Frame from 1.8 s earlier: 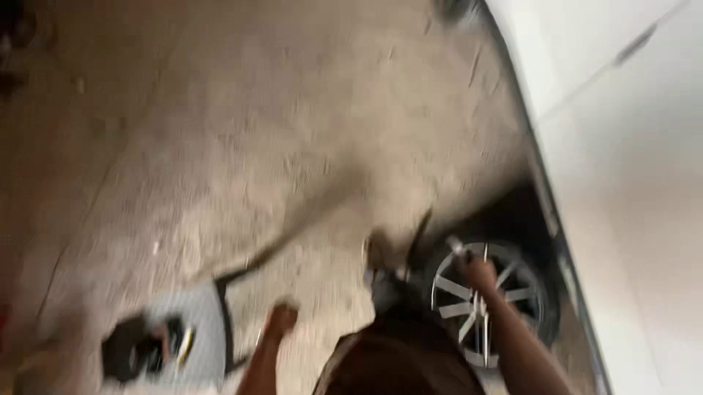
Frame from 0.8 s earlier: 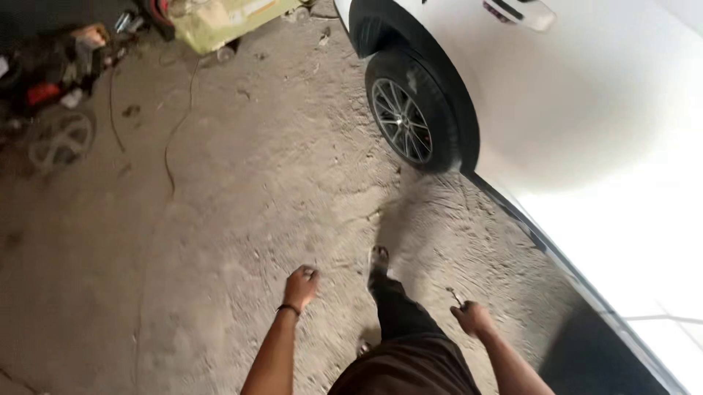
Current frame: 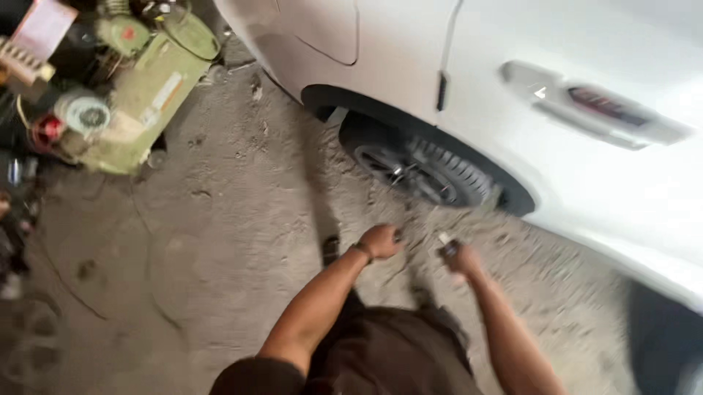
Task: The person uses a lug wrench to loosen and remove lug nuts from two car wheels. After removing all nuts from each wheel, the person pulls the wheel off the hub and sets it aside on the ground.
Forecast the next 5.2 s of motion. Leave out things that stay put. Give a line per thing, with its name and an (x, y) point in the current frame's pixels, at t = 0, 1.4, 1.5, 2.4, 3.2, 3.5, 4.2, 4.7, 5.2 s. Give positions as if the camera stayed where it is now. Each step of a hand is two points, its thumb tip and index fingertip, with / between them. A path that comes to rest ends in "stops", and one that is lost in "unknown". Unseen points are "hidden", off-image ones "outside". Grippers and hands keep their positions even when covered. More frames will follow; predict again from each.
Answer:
L-shaped metal lug wrench: (448, 246) (453, 234) (456, 232) (455, 225) (454, 226) stops
left hand: (403, 244)/(396, 238) (468, 206)/(467, 213) (469, 209)/(466, 213) (463, 197)/(460, 201) (458, 207)/(462, 221) (455, 207)/(460, 219) (462, 209)/(461, 220) (466, 213)/(461, 214) (464, 215)/(459, 214)
right hand: (438, 251)/(447, 251) (448, 247)/(446, 244) (451, 246)/(449, 244) (455, 234)/(452, 231) (455, 234)/(449, 233) (448, 243)/(452, 237) (444, 247)/(451, 250) (447, 248)/(445, 247) (452, 245)/(452, 235)

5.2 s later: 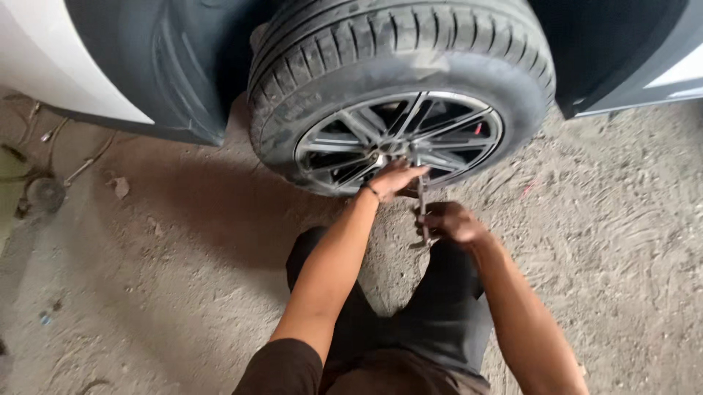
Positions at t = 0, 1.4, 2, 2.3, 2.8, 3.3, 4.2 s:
left hand: (426, 170)/(420, 174) (433, 170)/(428, 171) (432, 175)/(414, 170) (431, 172)/(429, 170) (437, 173)/(428, 172) (436, 176)/(429, 174) (430, 155)/(417, 162)
right hand: (420, 226)/(417, 210) (418, 214)/(422, 209) (409, 214)/(417, 204) (420, 215)/(422, 207) (420, 213)/(422, 201) (415, 212)/(419, 199) (407, 224)/(421, 205)

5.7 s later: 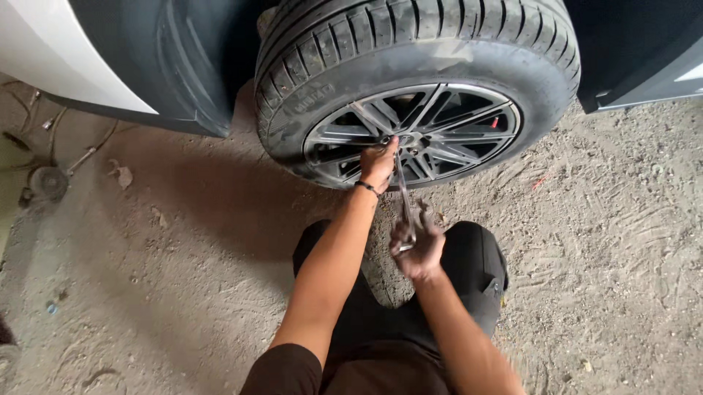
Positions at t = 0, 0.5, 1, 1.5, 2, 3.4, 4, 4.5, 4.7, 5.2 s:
L-shaped metal lug wrench: (403, 195) (401, 192) (398, 192) (399, 190) (401, 190) (351, 143) (337, 140) (354, 140) (351, 147) (358, 157)
left hand: (397, 138)/(399, 153) (391, 146)/(393, 158) (396, 145)/(397, 159) (398, 164)/(405, 178) (400, 165)/(405, 178) (331, 128)/(331, 136) (311, 127)/(316, 141) (323, 130)/(320, 121) (319, 147)/(316, 148) (333, 168)/(340, 168)
right hand: (416, 208)/(404, 210) (409, 211)/(401, 211) (399, 211)/(393, 215) (400, 206)/(396, 212) (397, 207)/(399, 216) (394, 145)/(384, 158) (394, 140)/(389, 154) (275, 84)/(282, 89) (248, 96)/(265, 130) (405, 144)/(433, 147)

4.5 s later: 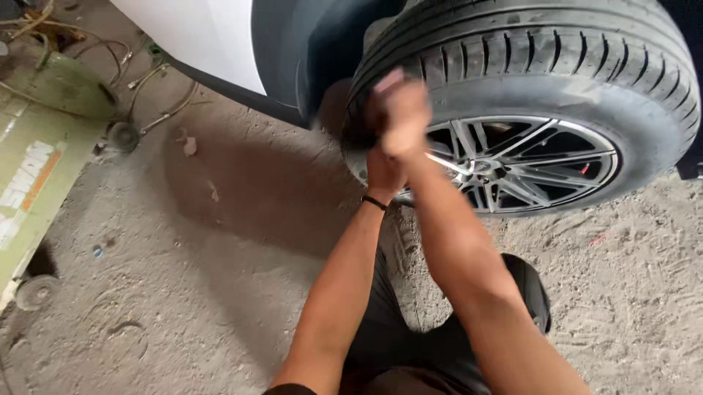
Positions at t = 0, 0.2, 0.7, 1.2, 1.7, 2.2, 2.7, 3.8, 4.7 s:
L-shaped metal lug wrench: (431, 157) (428, 163) (424, 174) (456, 214) (472, 221) (463, 221) stops
left hand: (404, 141)/(400, 132) (389, 157)/(385, 157) (394, 179)/(399, 181) (437, 196)/(442, 217) (475, 180)/(471, 197) (467, 176)/(463, 190) (473, 194)/(464, 195) (466, 187)/(462, 188) (469, 192)/(465, 187)
right hand: (389, 90)/(392, 96) (355, 96)/(361, 130) (479, 171)/(507, 180) (484, 215)/(482, 212) (481, 275)/(473, 263) (492, 275)/(469, 251) (476, 222)/(472, 222) (462, 228)/(457, 215) (461, 231)/(454, 215)

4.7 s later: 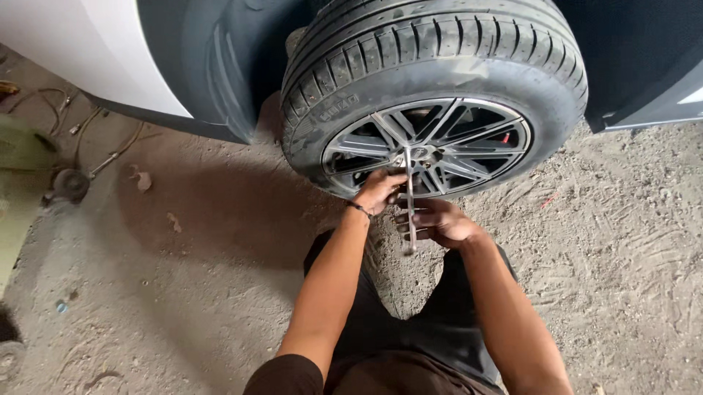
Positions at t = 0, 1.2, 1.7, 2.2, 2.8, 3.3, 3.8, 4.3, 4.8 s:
L-shaped metal lug wrench: (410, 202) (412, 198) (410, 204) (413, 199) (411, 199) (410, 215) (408, 217) (407, 213) (402, 214)
left hand: (412, 176)/(409, 173) (418, 169)/(414, 171) (420, 169)/(414, 173) (418, 171)/(411, 174) (409, 148)/(411, 160) (408, 158)/(409, 168) (396, 198)/(393, 205) (411, 192)/(404, 205) (406, 186)/(399, 199)
right hand: (407, 215)/(402, 201) (410, 214)/(409, 200) (406, 219)/(405, 204) (399, 220)/(403, 210) (404, 218)/(409, 203) (404, 239)/(408, 224) (405, 232)/(404, 228) (401, 218)/(399, 215) (402, 221)/(397, 229)

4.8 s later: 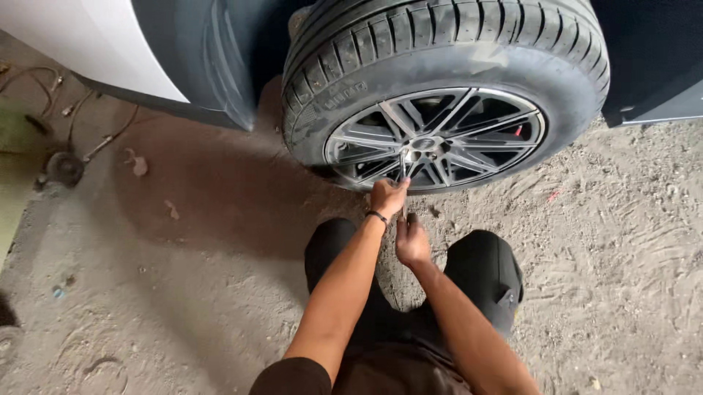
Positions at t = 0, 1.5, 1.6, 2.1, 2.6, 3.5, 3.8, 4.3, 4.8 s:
left hand: (408, 175)/(402, 188) (407, 188)/(401, 193) (409, 185)/(405, 188) (409, 187)/(401, 193) (412, 188)/(400, 195) (407, 190)/(400, 191) (409, 187)/(402, 190) (407, 186)/(399, 190) (403, 181)/(399, 185)
right hand: (404, 211)/(398, 219) (400, 232)/(408, 219) (398, 223)/(404, 220) (394, 225)/(396, 219) (398, 229)/(397, 226) (391, 218)/(403, 215) (391, 225)/(403, 216) (387, 231)/(403, 218) (398, 232)/(397, 215)

